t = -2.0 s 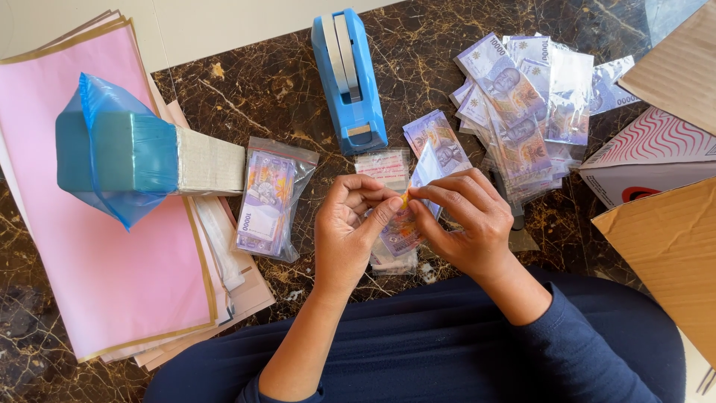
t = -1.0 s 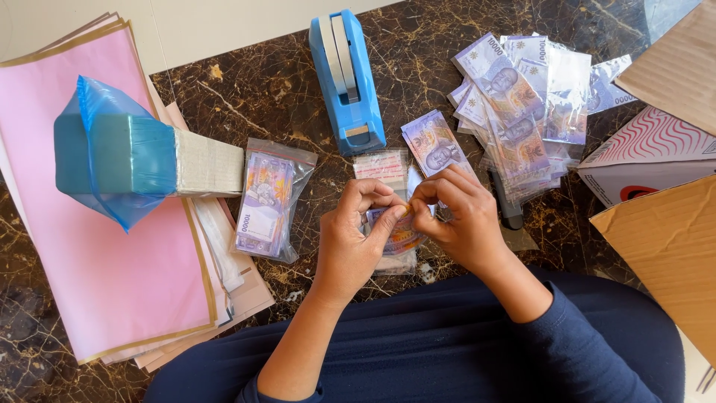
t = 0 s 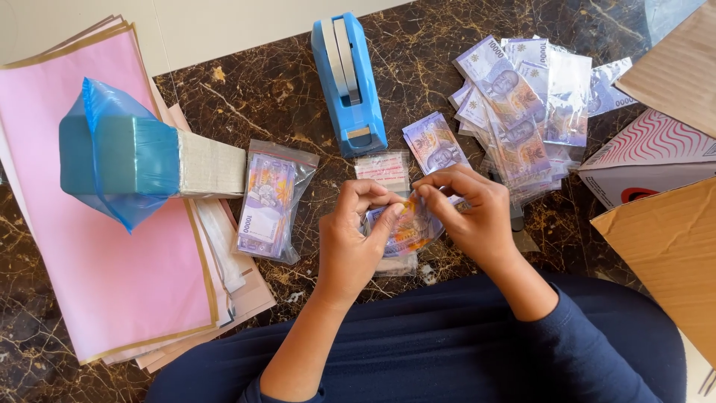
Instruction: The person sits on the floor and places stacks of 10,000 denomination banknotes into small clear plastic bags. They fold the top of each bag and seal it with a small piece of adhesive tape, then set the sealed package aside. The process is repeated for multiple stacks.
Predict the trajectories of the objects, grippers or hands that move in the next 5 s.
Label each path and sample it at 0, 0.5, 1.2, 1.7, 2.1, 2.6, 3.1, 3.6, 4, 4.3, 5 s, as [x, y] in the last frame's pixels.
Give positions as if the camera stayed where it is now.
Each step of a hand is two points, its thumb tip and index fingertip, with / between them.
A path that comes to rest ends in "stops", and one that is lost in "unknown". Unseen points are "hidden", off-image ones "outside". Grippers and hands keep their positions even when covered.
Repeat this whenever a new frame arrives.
10,000 banknote in clear plastic sleeve: [412, 224] [410, 222] [420, 240] [423, 248] [423, 253] [426, 257] [428, 247] [401, 235] [402, 238] [404, 243] [399, 237]
left hand: [398, 205]/[384, 193] [396, 200]/[380, 192] [405, 219]/[384, 195] [400, 224]/[382, 200] [398, 227]/[386, 211] [403, 240]/[390, 215] [401, 232]/[386, 211] [398, 224]/[382, 209] [402, 229]/[400, 214] [400, 227]/[397, 209] [397, 222]/[391, 207]
right hand: [422, 186]/[421, 189] [404, 204]/[413, 190] [428, 205]/[426, 210] [450, 220]/[435, 199] [453, 223]/[439, 207] [456, 222]/[442, 210] [434, 214]/[443, 201] [406, 219]/[410, 213] [414, 216]/[411, 224] [410, 212]/[413, 223] [405, 214]/[407, 218]

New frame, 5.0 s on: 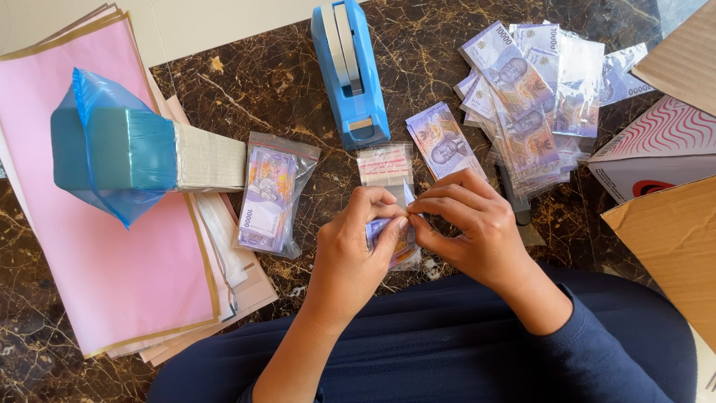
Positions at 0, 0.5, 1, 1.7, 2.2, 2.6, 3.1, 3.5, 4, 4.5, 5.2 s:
10,000 banknote in clear plastic sleeve: [403, 233] [413, 229] [419, 224] [421, 218] [414, 221] [417, 208] [415, 212] [418, 215] [431, 191] [433, 207] [448, 177]
left hand: [401, 218]/[395, 202] [400, 218]/[389, 203] [401, 214]/[388, 201] [401, 212]/[385, 201] [399, 210]/[383, 201] [381, 210]/[361, 196] [382, 209]/[370, 200] [388, 211]/[377, 199] [407, 226]/[401, 223] [406, 301]/[413, 295] [424, 237]/[415, 194]
right hand: [410, 209]/[412, 213] [432, 188]/[436, 193] [454, 172]/[456, 179] [478, 158]/[476, 164] [475, 166]/[471, 161] [583, 112]/[587, 113] [518, 140]/[555, 145] [499, 154]/[502, 146] [426, 219]/[440, 199] [448, 261]/[456, 243] [465, 205]/[456, 221]

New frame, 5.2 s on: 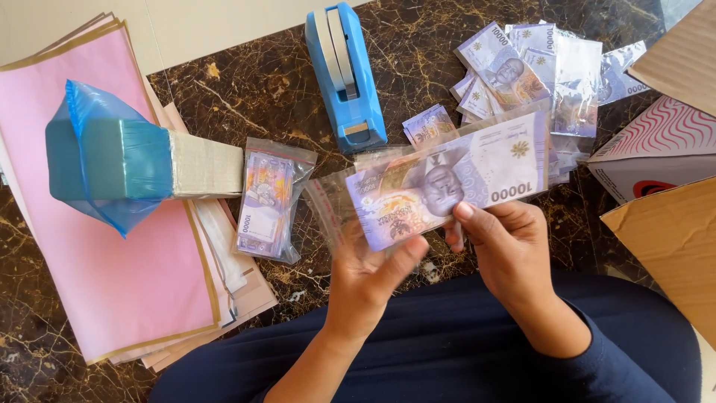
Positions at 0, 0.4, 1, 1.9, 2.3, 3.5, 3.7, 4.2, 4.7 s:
10,000 banknote in clear plastic sleeve: [442, 181] [396, 169] [398, 178] [407, 184] [388, 184] [385, 190] [386, 192] [399, 201] [406, 197]
left hand: [418, 243]/[409, 198] [386, 220]/[378, 201] [398, 225]/[382, 197] [414, 232]/[409, 214] [405, 226]/[400, 211] [405, 226]/[409, 212] [405, 227]/[409, 212] [414, 233]/[409, 214] [419, 235]/[418, 218]
right hand: [460, 209]/[452, 225] [417, 232]/[418, 220] [413, 223]/[415, 213] [434, 210]/[429, 219] [423, 217]/[421, 206] [422, 216]/[420, 209] [417, 217]/[423, 214] [435, 209]/[430, 221] [445, 217]/[436, 223]

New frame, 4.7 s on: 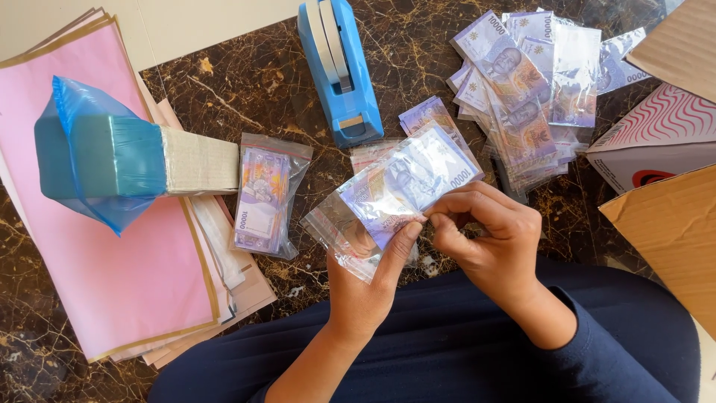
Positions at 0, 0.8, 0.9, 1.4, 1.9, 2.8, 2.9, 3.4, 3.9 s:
10,000 banknote in clear plastic sleeve: [403, 190] [404, 181] [403, 177] [373, 161] [383, 189] [391, 166] [391, 166] [409, 211] [406, 204]
left hand: [415, 229]/[414, 211] [420, 230]/[422, 214] [416, 229]/[417, 210] [376, 213]/[384, 200] [409, 223]/[405, 184] [377, 220]/[385, 215] [377, 222]/[378, 209] [379, 232]/[382, 213] [383, 216]/[388, 204]
right hand: [443, 210]/[433, 216] [455, 196]/[450, 200] [477, 179]/[464, 180] [532, 127]/[523, 111] [443, 191]/[443, 186] [525, 118]/[534, 99] [524, 120]/[530, 89] [494, 129]/[483, 122] [460, 159]/[442, 171]

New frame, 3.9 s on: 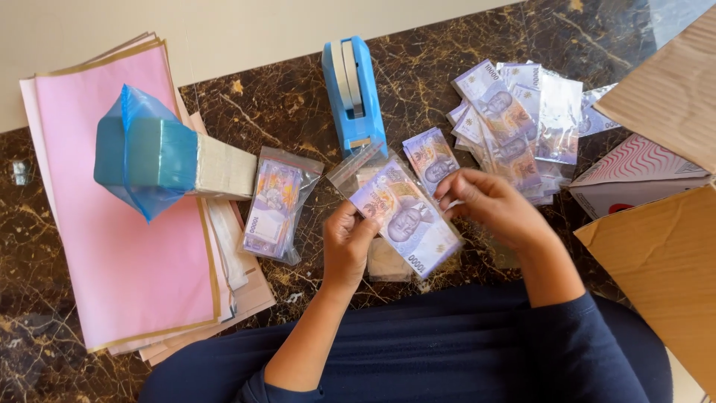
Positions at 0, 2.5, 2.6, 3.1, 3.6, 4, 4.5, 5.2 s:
10,000 banknote in clear plastic sleeve: [403, 217] [491, 109] stops
clear self-seal plastic bag: hidden [376, 213] [377, 229] [373, 200] [377, 199] [376, 203] [380, 210] [400, 225]
left hand: [381, 224]/[387, 215] [363, 210]/[369, 167] [369, 207]/[383, 180] [381, 192]/[362, 152] [387, 193]/[368, 161] [384, 194]/[367, 168] [394, 198]/[381, 175] [407, 210]/[398, 188]
right hand: [453, 181]/[437, 191] outside outside [695, 176]/[689, 170] unknown

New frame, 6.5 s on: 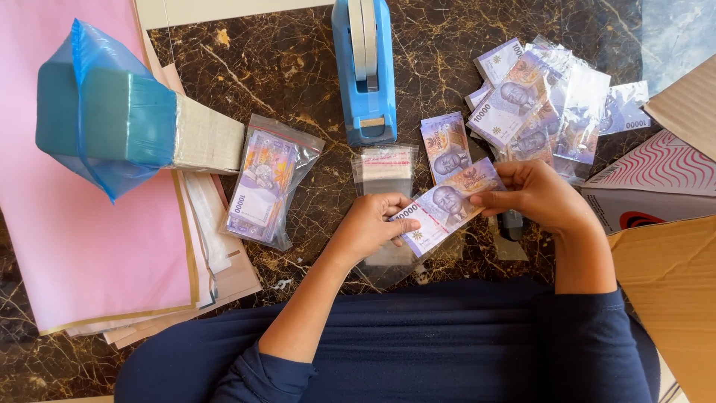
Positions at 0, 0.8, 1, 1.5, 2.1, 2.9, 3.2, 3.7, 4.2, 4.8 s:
clear self-seal plastic bag: [409, 237] [412, 240] [417, 232] [388, 147] [359, 156] [380, 164] [385, 175] [407, 186] [426, 191] [434, 194]
purple 10,000 banknote: [449, 206] [427, 229] [428, 224] [432, 152] [407, 166] [416, 176] [417, 182] stops
left hand: [419, 227]/[416, 213] [420, 232]/[424, 198] [421, 224]/[419, 193] [375, 168]/[371, 146] [377, 175]/[363, 150] [401, 182]/[398, 163] [380, 164]/[382, 146] [398, 184]/[397, 169] [385, 185]/[388, 170] [396, 188]/[400, 177]
right hand: [472, 204]/[468, 185] [446, 221]/[436, 206] [451, 213]/[440, 200] [460, 166]/[461, 150] [431, 187]/[433, 173] [431, 183]/[433, 176] [424, 189]/[430, 187] [431, 191]/[441, 187] [437, 186]/[446, 184] [437, 188]/[446, 185]

